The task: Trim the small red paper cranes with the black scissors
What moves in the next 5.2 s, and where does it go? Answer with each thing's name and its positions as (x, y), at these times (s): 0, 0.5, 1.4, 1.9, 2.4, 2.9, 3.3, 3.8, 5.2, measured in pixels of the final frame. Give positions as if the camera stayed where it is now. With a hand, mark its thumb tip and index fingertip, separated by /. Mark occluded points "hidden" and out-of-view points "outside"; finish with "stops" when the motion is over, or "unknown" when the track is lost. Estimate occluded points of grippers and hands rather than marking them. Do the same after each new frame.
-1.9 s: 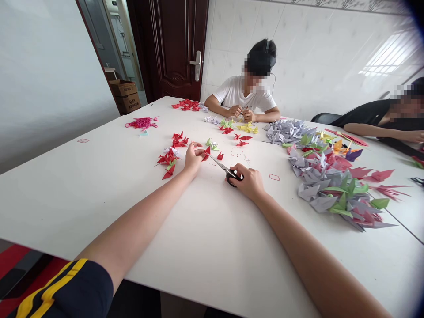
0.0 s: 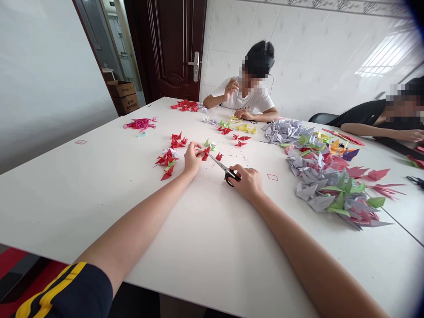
black-handled scissors: (226, 170) (238, 163) (228, 168) (229, 168) (236, 163) (238, 160) (235, 168) (233, 171) (250, 156)
small red paper crane: (205, 154) (204, 153) (202, 153) (205, 153) (216, 142) (263, 140) stops
left hand: (205, 154)/(200, 149) (202, 155)/(200, 150) (198, 157)/(208, 149) (202, 155)/(209, 147) (193, 147)/(196, 145) (198, 151)/(201, 149) (200, 155)/(204, 151) (206, 153)/(210, 153) (211, 162)/(219, 157)
right hand: (230, 177)/(230, 170) (236, 170)/(240, 165) (233, 174)/(232, 167) (234, 172)/(232, 167) (238, 167)/(241, 161) (238, 168)/(243, 163) (237, 174)/(239, 167) (238, 175)/(237, 169) (249, 159)/(255, 159)

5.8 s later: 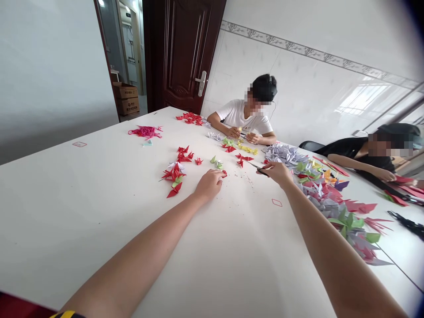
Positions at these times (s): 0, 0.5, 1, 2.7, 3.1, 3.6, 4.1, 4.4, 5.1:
black-handled scissors: (258, 169) (255, 173) (243, 159) (267, 168) (256, 165) (253, 199) (247, 188) stops
small red paper crane: (240, 163) (240, 161) (232, 151) hidden hidden hidden hidden hidden hidden
small red paper crane: (244, 158) (245, 158) (229, 148) hidden hidden hidden hidden hidden hidden
left hand: (221, 180)/(227, 176) (220, 180)/(226, 176) (219, 180)/(226, 176) (218, 180)/(225, 176) (221, 180)/(225, 175) (220, 182)/(227, 178) (213, 175)/(219, 176) (212, 176)/(217, 175) (216, 183)/(222, 185)
right hand: (256, 169)/(265, 169) (252, 174)/(260, 174) (242, 161)/(250, 161) (263, 165)/(270, 169) (252, 164)/(259, 168) (251, 203)/(255, 202) (246, 191)/(249, 188) (245, 193)/(246, 188) (245, 193)/(244, 188)

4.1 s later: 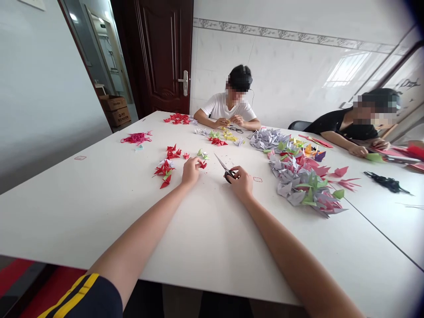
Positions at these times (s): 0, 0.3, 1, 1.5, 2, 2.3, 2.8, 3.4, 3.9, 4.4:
black-handled scissors: (227, 172) (226, 173) (225, 171) (226, 172) (231, 169) (235, 168) (232, 168) (227, 170) stops
left hand: (197, 166)/(203, 165) (197, 167)/(202, 166) (202, 173)/(206, 174) (201, 173)/(207, 173) (203, 170)/(204, 170) (202, 170)/(203, 170) (200, 170)/(201, 169) stops

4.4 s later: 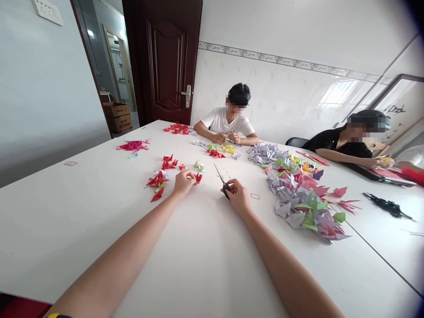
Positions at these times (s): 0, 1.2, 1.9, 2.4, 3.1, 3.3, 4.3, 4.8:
black-handled scissors: (224, 184) (218, 189) (219, 188) (220, 188) (218, 187) (217, 189) stops
right hand: (223, 189)/(226, 186) (220, 196)/(219, 192) (220, 194)/(221, 190) (220, 194)/(220, 190) (220, 194)/(219, 188) (220, 196)/(218, 189) stops

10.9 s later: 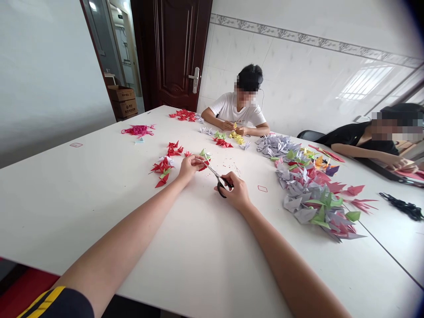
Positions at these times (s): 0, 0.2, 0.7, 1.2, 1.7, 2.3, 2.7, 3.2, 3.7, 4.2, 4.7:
left hand: (208, 165)/(204, 160) (207, 163)/(202, 162) (201, 163)/(200, 161) (202, 163)/(200, 161) (202, 163)/(201, 162) (203, 164)/(201, 162) (199, 164)/(201, 161) (198, 164)/(202, 160) stops
right hand: (217, 187)/(223, 181) (224, 183)/(227, 178) (227, 185)/(225, 181) (227, 185)/(224, 181) (228, 186)/(225, 181) (229, 184)/(224, 178) (226, 184)/(225, 179) stops

